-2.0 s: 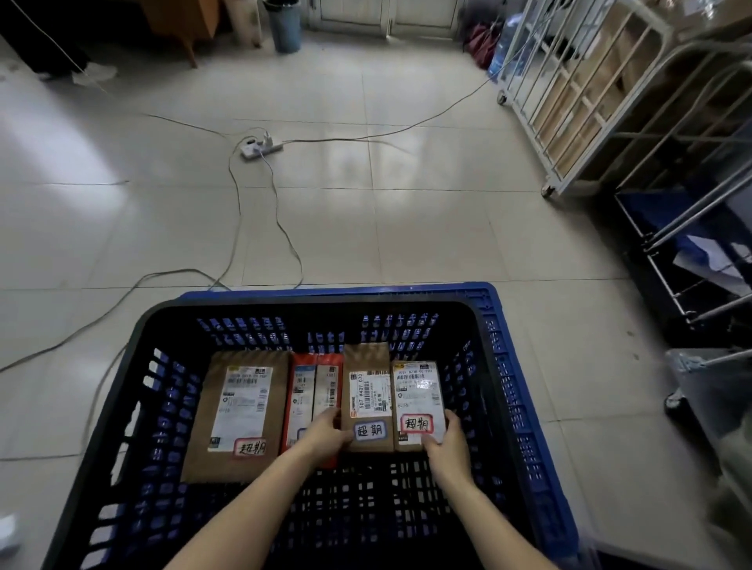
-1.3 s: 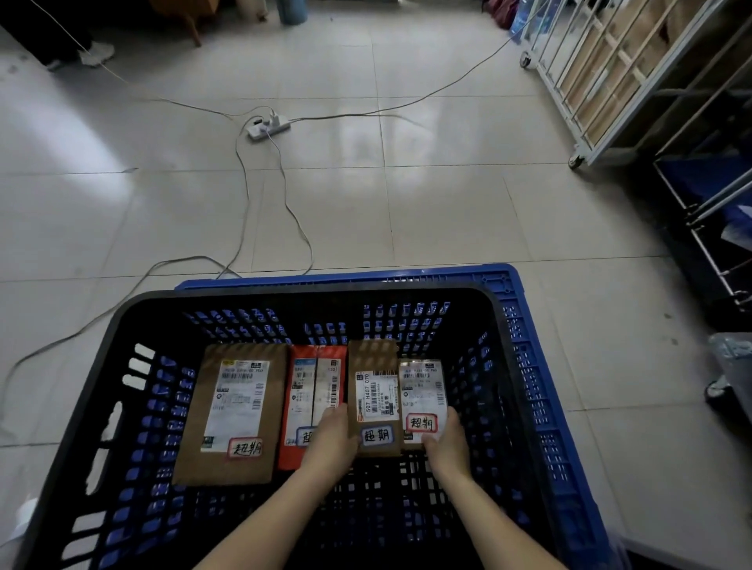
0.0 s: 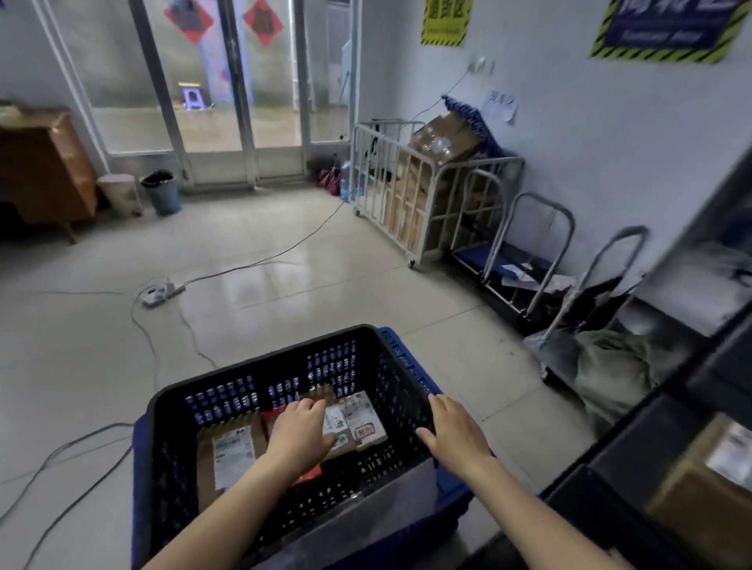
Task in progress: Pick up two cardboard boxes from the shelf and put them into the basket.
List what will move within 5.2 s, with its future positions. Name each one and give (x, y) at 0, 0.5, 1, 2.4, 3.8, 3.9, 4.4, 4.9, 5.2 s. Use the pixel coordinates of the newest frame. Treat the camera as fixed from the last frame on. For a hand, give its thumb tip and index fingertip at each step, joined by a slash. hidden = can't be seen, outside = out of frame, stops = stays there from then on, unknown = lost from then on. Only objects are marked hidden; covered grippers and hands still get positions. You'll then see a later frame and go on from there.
left hand: (337, 427)/(325, 396) (515, 459)/(503, 409) outside unknown
right hand: (416, 422)/(428, 388) (601, 481)/(631, 441) outside unknown

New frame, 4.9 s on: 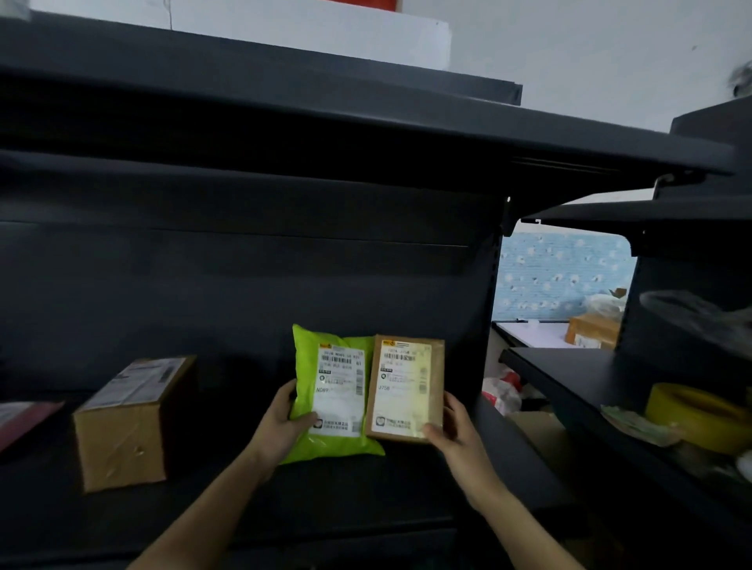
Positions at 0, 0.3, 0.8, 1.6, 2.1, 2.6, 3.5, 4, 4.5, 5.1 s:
plump lime green mailer: (334, 394) (329, 396) (320, 404) (314, 414) stops
left hand: (316, 418)/(304, 384) (309, 423)/(297, 386) (297, 413)/(287, 390) (363, 469)/(353, 432) outside outside outside outside outside outside
right hand: (421, 428)/(438, 391) (419, 428)/(435, 391) (421, 399)/(429, 383) (457, 465)/(465, 434) outside/(496, 559) outside outside outside outside outside

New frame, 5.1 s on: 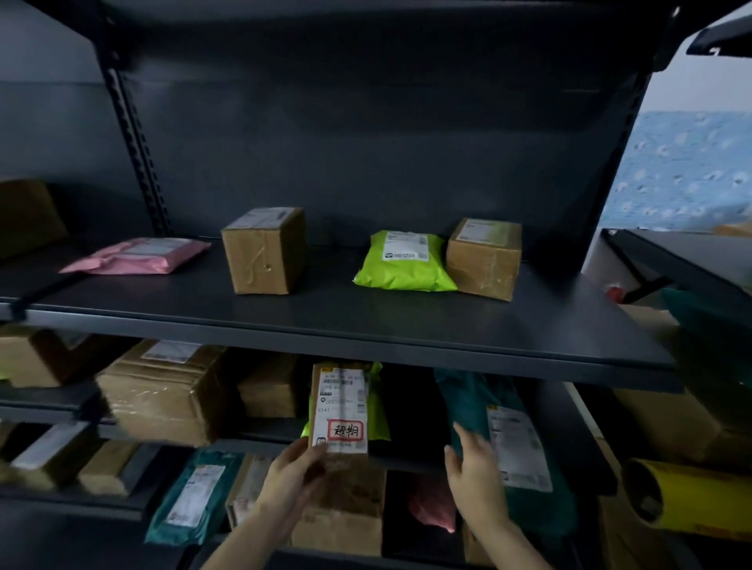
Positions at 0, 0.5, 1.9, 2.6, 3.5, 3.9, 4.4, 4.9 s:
slim cardboard box with red-edged sticker: (340, 410) (286, 413) (291, 424) outside outside outside (13, 421) (28, 431)
flat lime green mailer: (376, 405) (343, 398) (391, 420) stops
thick cardboard box with red-edged sticker: (270, 384) (270, 384) (270, 384) (270, 384) (270, 384) (270, 384) (285, 396) (273, 409)
left hand: (326, 450)/(326, 442) (284, 452)/(282, 440) (285, 466)/(287, 456) (81, 517)/(107, 502) (20, 490)/(48, 471) (53, 478)/(81, 461) (74, 480)/(94, 464) (93, 487)/(116, 469)
right hand: (448, 442)/(454, 417) (365, 417)/(380, 406) (419, 435)/(421, 417) (236, 458)/(271, 419) (226, 434)/(255, 406) (234, 397)/(250, 362) (253, 422)/(278, 397) (265, 416)/(294, 403)

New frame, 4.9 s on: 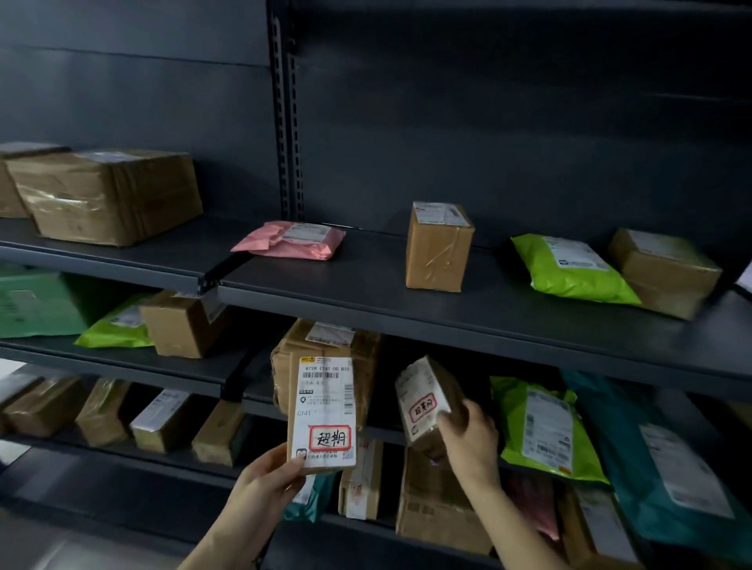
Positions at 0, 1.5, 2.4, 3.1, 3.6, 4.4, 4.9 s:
slim cardboard box with red-edged sticker: (322, 411) (344, 373) outside outside outside outside outside
thick cardboard box with red-edged sticker: (429, 403) (430, 386) outside outside outside outside outside
left hand: (305, 464)/(312, 448) (322, 445)/(310, 405) outside outside outside outside outside
right hand: (439, 411)/(456, 400) (445, 444)/(458, 406) outside/(39, 343) outside outside outside outside

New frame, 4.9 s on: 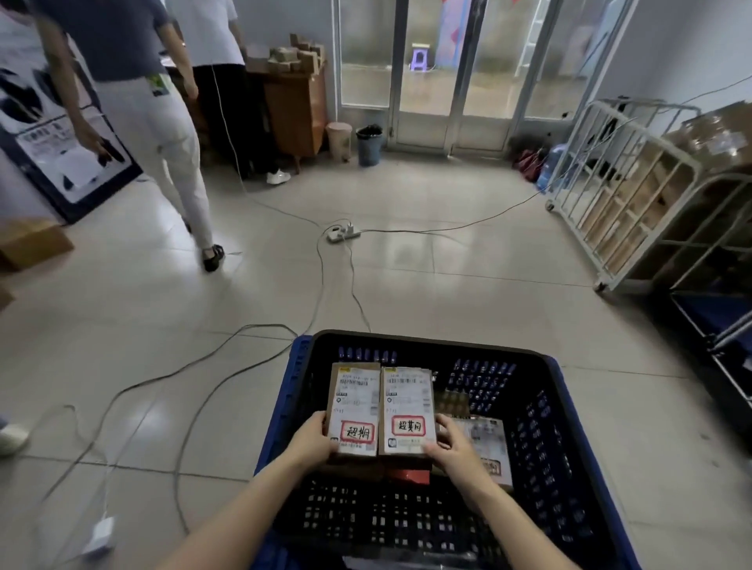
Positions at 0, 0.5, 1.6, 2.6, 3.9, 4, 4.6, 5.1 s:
slim cardboard box with red-edged sticker: (354, 409) (348, 406) (349, 391) (349, 391) hidden hidden hidden hidden
thick cardboard box with red-edged sticker: (408, 411) (391, 396) (403, 404) (403, 404) hidden hidden hidden hidden
left hand: (341, 449)/(335, 416) (347, 420)/(335, 406) (381, 422)/(367, 375) outside/(549, 472) unknown
right hand: (420, 445)/(430, 415) (401, 417)/(412, 396) (430, 425)/(452, 399) outside unknown

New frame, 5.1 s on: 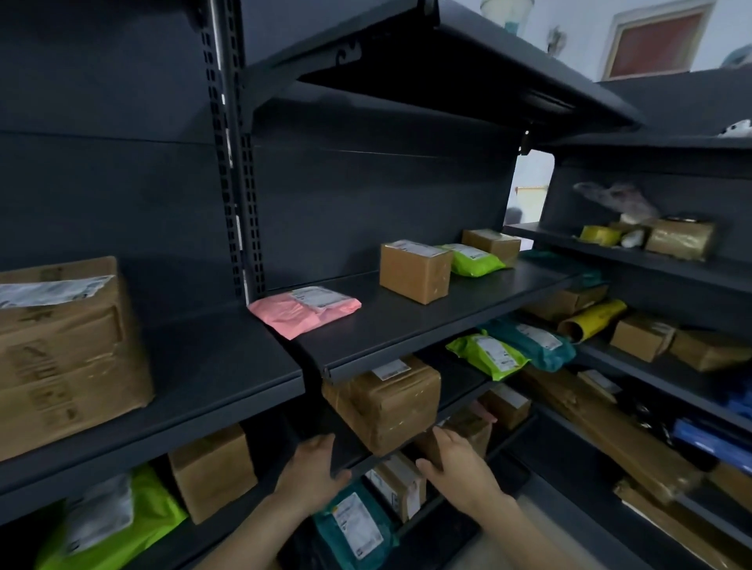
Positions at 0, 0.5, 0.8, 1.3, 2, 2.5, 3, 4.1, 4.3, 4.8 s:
large taped cardboard box: (383, 401) (402, 399) (401, 400) (412, 405) (414, 406) (405, 397) (410, 393) (388, 400) stops
small cube-like cardboard box: (213, 470) (213, 470) (213, 470) (213, 470) (213, 470) (213, 470) (213, 470) (213, 470) (214, 473) (188, 501)
left hand: (353, 461)/(333, 422) (381, 405)/(360, 398) (375, 394)/(360, 401) (395, 435)/(370, 421) (390, 432)/(369, 420) (377, 403)/(358, 400) (341, 451)/(304, 456) (184, 495)/(163, 491) (188, 490)/(184, 480) (148, 531)/(170, 532)
right hand: (415, 454)/(431, 419) (436, 391)/(434, 387) (424, 371)/(421, 379) (446, 401)/(437, 390) (444, 409)/(438, 390) (423, 382)/(420, 372) (397, 435)/(415, 438) (245, 465)/(261, 440) (235, 469)/(245, 441) (218, 508)/(220, 469)

